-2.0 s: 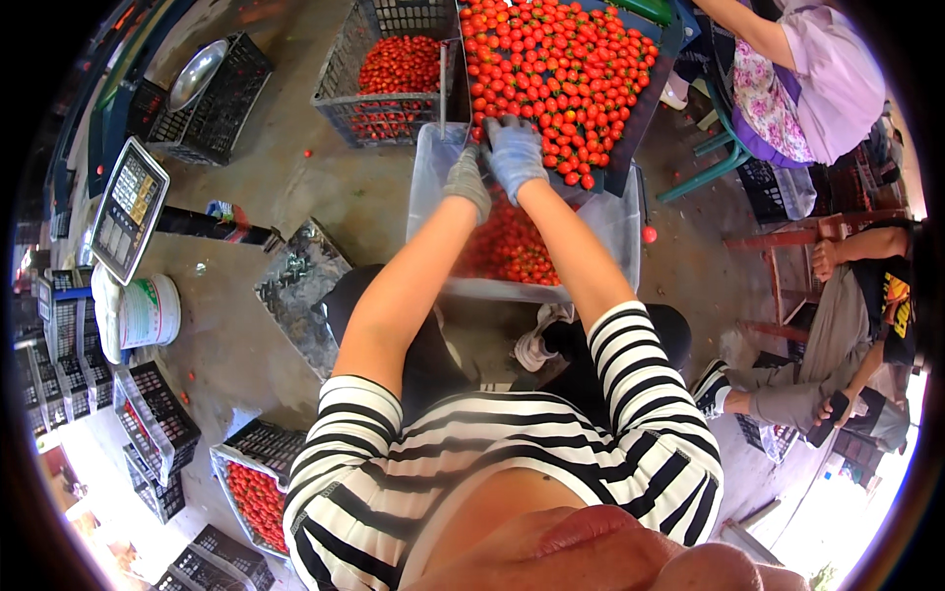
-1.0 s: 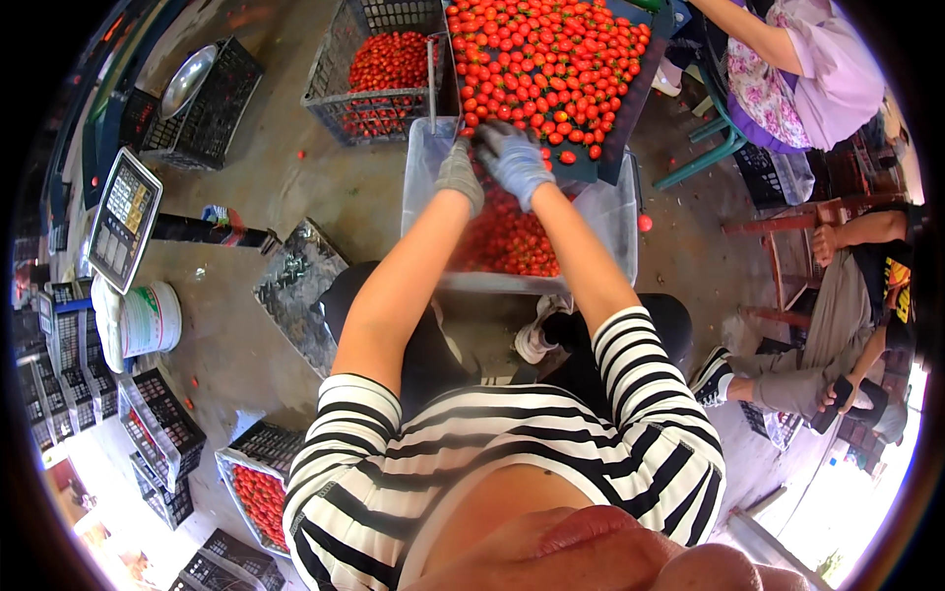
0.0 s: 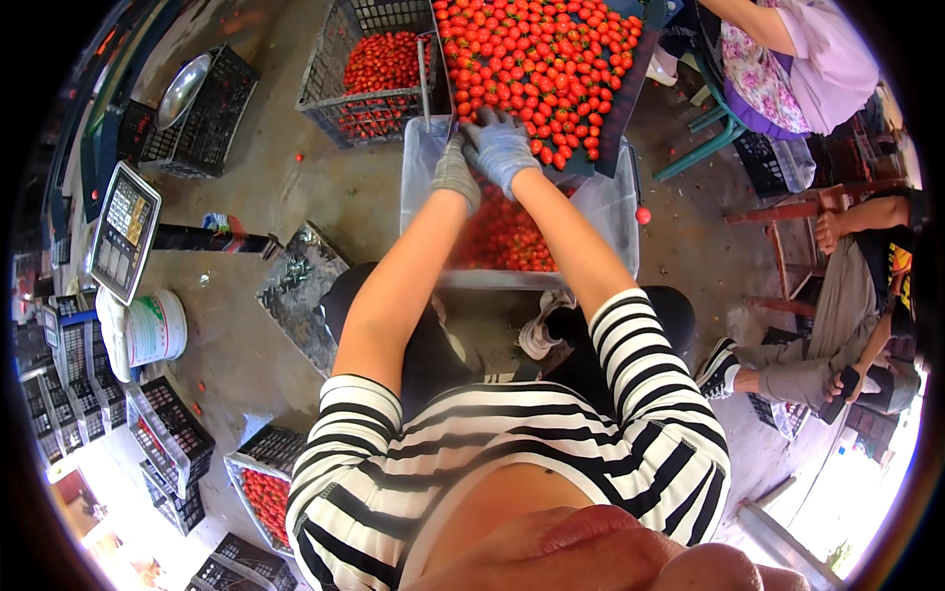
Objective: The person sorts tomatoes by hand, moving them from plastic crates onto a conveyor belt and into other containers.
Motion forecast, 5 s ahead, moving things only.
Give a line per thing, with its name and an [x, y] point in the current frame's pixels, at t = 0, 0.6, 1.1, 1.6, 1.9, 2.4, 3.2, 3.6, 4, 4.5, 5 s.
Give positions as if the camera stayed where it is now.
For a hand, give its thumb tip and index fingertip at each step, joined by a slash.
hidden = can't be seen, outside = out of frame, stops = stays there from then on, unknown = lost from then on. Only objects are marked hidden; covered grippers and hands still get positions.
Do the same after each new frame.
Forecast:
heap of red cherry tomatoes: [537, 71] [534, 68] [534, 68] [534, 67] [540, 64] [537, 65] [531, 69] [537, 63] [543, 59] [524, 54] [540, 62]
right hand: [466, 146]/[468, 123] [513, 134]/[519, 111] [515, 143]/[519, 120] [542, 146]/[551, 128] [474, 125]/[478, 98] [532, 132]/[542, 105] [476, 121]/[475, 110] [483, 136]/[474, 120] [489, 138]/[478, 122] [523, 74]/[527, 64] [472, 116]/[475, 98]

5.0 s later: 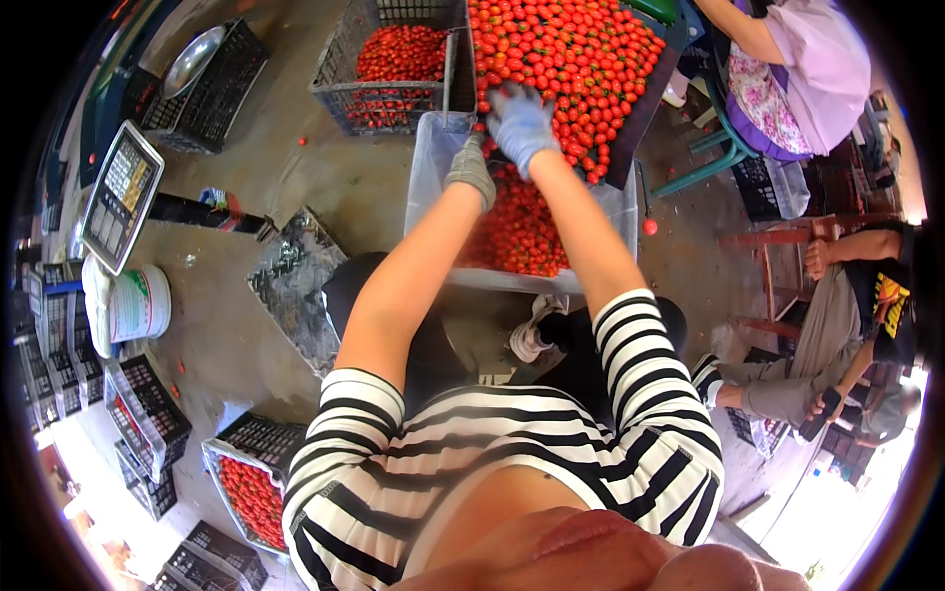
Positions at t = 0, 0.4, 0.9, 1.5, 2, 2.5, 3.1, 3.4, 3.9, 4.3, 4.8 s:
right hand: [492, 115]/[496, 97] [557, 152]/[572, 130] [482, 131]/[487, 105] [553, 166]/[561, 147] [571, 137]/[586, 125] [556, 18]/[578, 9] [510, 94]/[515, 83] [514, 93]/[527, 83] [504, 56]/[508, 44] [494, 165]/[496, 143] [522, 156]/[533, 131]

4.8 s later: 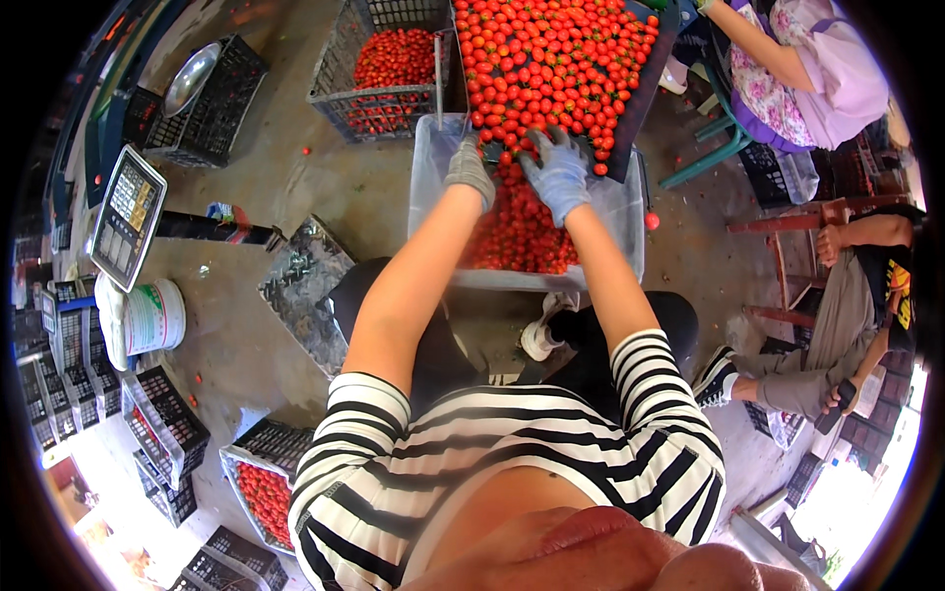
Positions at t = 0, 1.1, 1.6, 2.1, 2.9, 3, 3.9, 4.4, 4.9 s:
heap of red cherry tomatoes: [552, 71] [550, 68] [549, 66] [549, 61] [555, 55] [552, 54] [540, 54] [552, 62] [550, 54]
right hand: [521, 154]/[531, 128] [582, 100]/[587, 92] [577, 111]/[590, 106] [573, 99]/[584, 87] [550, 81]/[557, 76] [524, 80]/[531, 75] [486, 90]/[485, 76] [527, 106]/[531, 96] [533, 99]/[552, 83]

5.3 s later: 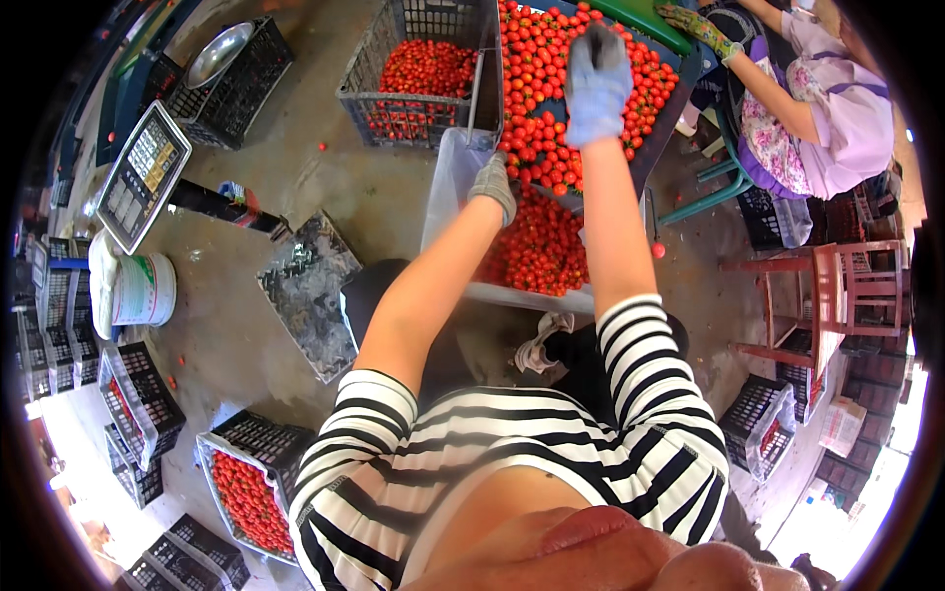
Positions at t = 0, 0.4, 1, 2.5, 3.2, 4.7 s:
right hand: [579, 50]/[593, 41] [469, 224]/[468, 210] [510, 230]/[507, 226] [501, 172]/[503, 146] [558, 166]/[572, 148] [565, 32]/[572, 19]

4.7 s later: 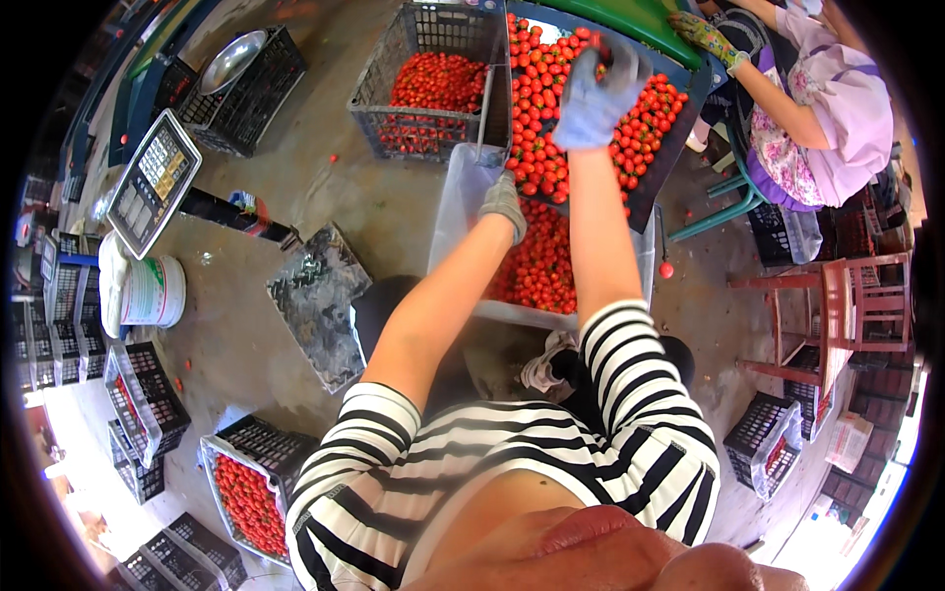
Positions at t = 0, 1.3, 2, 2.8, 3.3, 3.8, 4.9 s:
left hand: [508, 172]/[515, 179] [529, 161]/[534, 171] [513, 165]/[524, 178] [507, 169]/[516, 173] [515, 167]/[524, 172] [509, 173]/[513, 179] [512, 169]/[516, 174]
right hand: [582, 46]/[589, 32] [534, 143]/[533, 126] [580, 194]/[592, 175] [563, 161]/[564, 148] [552, 147]/[563, 138] [541, 94]/[541, 82] [574, 146]/[581, 143]

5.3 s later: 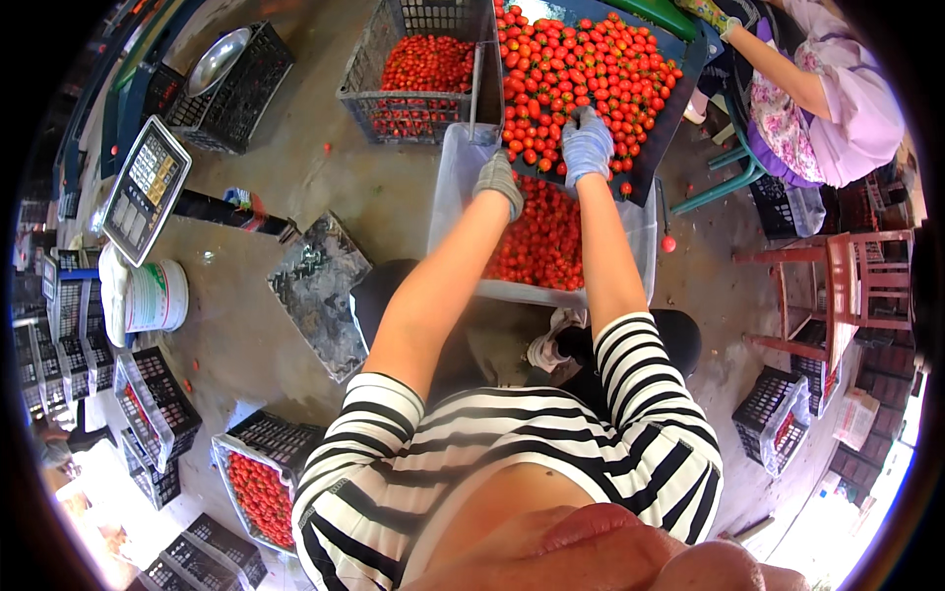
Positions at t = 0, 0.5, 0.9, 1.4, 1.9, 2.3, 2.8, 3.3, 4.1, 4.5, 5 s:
left hand: [504, 152]/[508, 157] [500, 149]/[512, 159] [501, 153]/[505, 158] [503, 146]/[509, 153] [497, 148]/[505, 157] [501, 147]/[511, 154] [519, 142]/[526, 147] [494, 159]/[502, 165] [497, 160]/[504, 165] [506, 155]/[513, 160] [528, 152]/[527, 157]
right hand: [573, 122]/[578, 115] [575, 138]/[575, 126] [571, 147]/[573, 136] [535, 131]/[538, 126] [566, 34]/[572, 22] [542, 184]/[547, 168] [561, 166]/[572, 150] [460, 217]/[454, 210] [408, 277]/[402, 273] [410, 288]/[397, 284] [540, 130]/[538, 119]

